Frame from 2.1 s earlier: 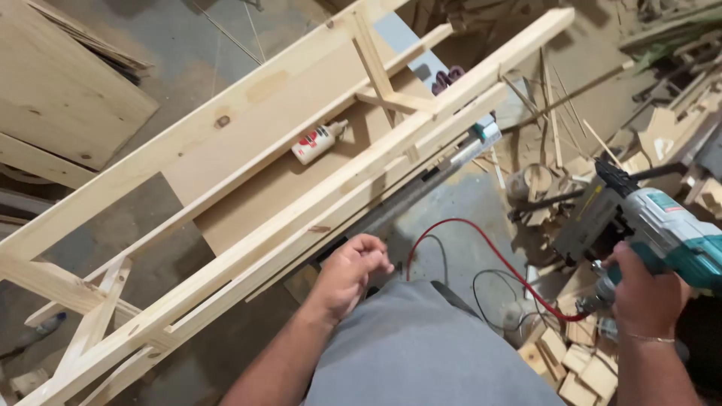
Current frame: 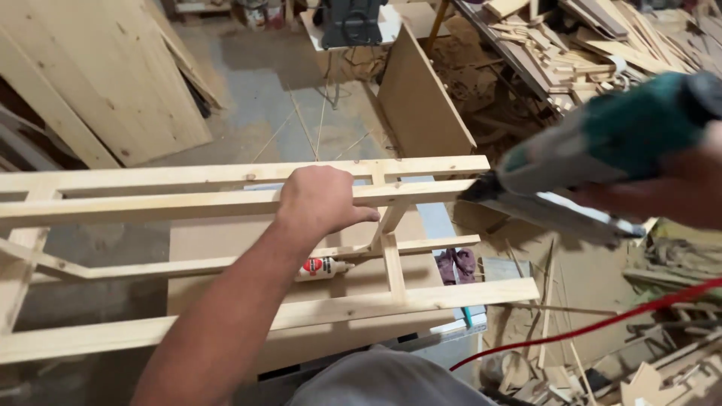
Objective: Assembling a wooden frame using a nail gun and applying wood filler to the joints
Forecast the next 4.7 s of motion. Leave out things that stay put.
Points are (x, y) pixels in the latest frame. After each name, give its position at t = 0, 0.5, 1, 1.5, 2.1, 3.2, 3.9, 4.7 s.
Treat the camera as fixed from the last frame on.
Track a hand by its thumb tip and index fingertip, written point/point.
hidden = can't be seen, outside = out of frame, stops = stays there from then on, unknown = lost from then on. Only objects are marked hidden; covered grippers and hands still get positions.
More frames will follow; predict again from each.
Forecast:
wooden frame with cross braces: (214, 231) (221, 250) (228, 257) (231, 259) (225, 262) (233, 262) stops
teal and gray nail gun: (598, 152) (470, 127) (471, 128) (468, 136) (480, 133) (453, 134) (494, 145) (488, 147)
red air hose: (592, 327) (586, 226) (571, 231) (574, 230) (565, 251) (572, 276) (567, 273) (585, 272)
left hand: (381, 216)/(332, 206) (387, 219)/(338, 218) (383, 226)/(336, 212) (386, 228)/(335, 218) (387, 232)/(339, 221) (385, 231)/(345, 221) (390, 235)/(341, 217) (387, 239)/(338, 231)
right hand: (577, 190)/(548, 150) (480, 162)/(459, 148) (479, 161)/(467, 151) (478, 168)/(461, 152) (488, 167)/(472, 152) (464, 168)/(476, 156) (491, 180)/(525, 185) (496, 184)/(493, 173)

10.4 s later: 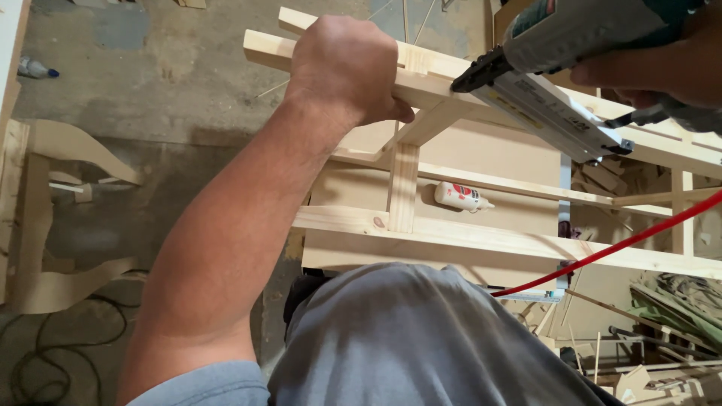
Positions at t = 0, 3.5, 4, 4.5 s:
wooden frame with cross braces: (541, 175) (554, 171) (571, 169) (595, 165)
teal and gray nail gun: (570, 51) hidden hidden (622, 316)
red air hose: (615, 248) hidden hidden (549, 318)
left hand: (412, 119)/(366, 80) (408, 114)/(359, 77) (418, 103)/(364, 73) (436, 105)/(368, 83)

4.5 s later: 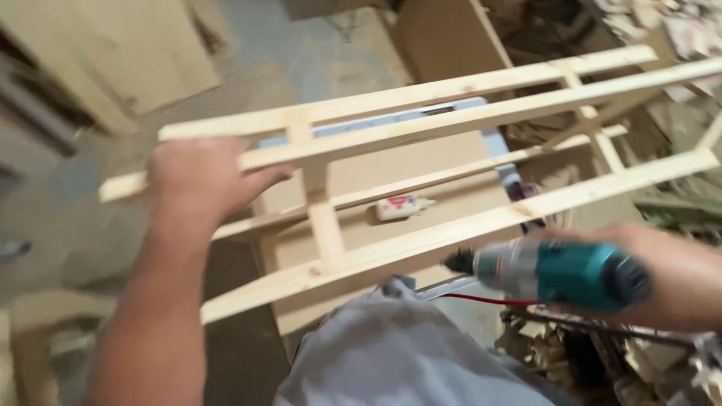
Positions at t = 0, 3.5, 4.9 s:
wooden frame with cross braces: (451, 158) (308, 178) (401, 158)
teal and gray nail gun: (547, 273) outside hidden
red air hose: (491, 300) (496, 353) hidden
left hand: (293, 171)/(234, 174) (378, 202)/(347, 188) (333, 238)/(337, 231)
right hand: (572, 309)/(545, 230) (506, 398)/(499, 405) (494, 213)/(499, 195)

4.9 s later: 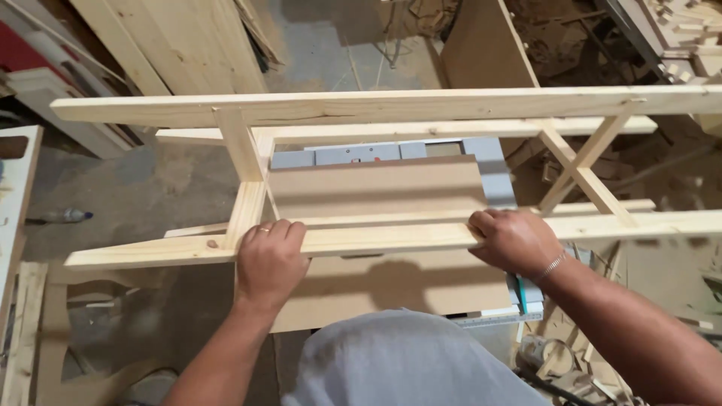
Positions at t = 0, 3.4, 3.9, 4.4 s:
wooden frame with cross braces: (412, 180) (367, 203) stops
wood filler jar: hidden outside (6, 398) (305, 352)
white jar lid: hidden outside outside (326, 328)
teal-handled knife: (521, 293) hidden (430, 295) (357, 320)
left hand: (293, 246)/(297, 239) outside (48, 379)/outside (320, 364)/(300, 317)

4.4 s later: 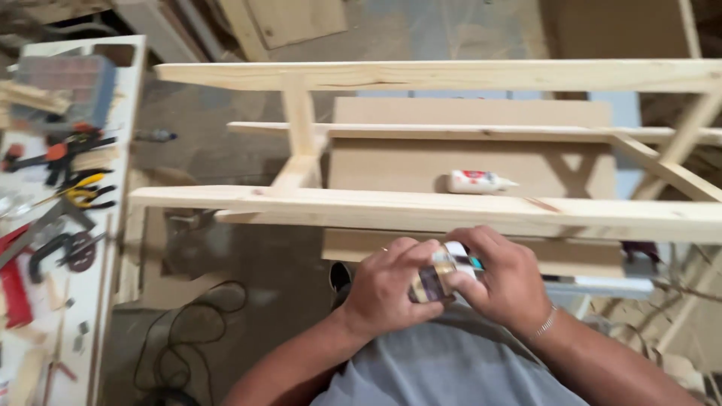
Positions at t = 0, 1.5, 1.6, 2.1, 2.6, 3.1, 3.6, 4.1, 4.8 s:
wood filler jar: (431, 282) (482, 286) (472, 281) (486, 289) (454, 264) (395, 242) (310, 201) (293, 178) (277, 162)
white jar lid: (458, 262) (527, 300) (566, 302) (571, 252) stops
teal-handled knife: (472, 262) (558, 313) (598, 327) (583, 271) (546, 272) (471, 246) (368, 178) (328, 150) (361, 140)
left hand: (445, 296)/(432, 246) (475, 268)/(471, 283) (465, 259)/(475, 278) (490, 325)/(491, 263) (459, 282)/(450, 237) (393, 255)/(385, 215) (311, 218)/(299, 169) (295, 201)/(281, 147) (296, 186)/(263, 135)
right hand: (446, 271)/(449, 242) (522, 319)/(534, 275) (551, 322)/(582, 281) (556, 267)/(592, 254) (567, 289)/(564, 269) (494, 251)/(478, 238) (399, 178)/(384, 171) (351, 146)/(340, 139) (377, 141)/(366, 134)

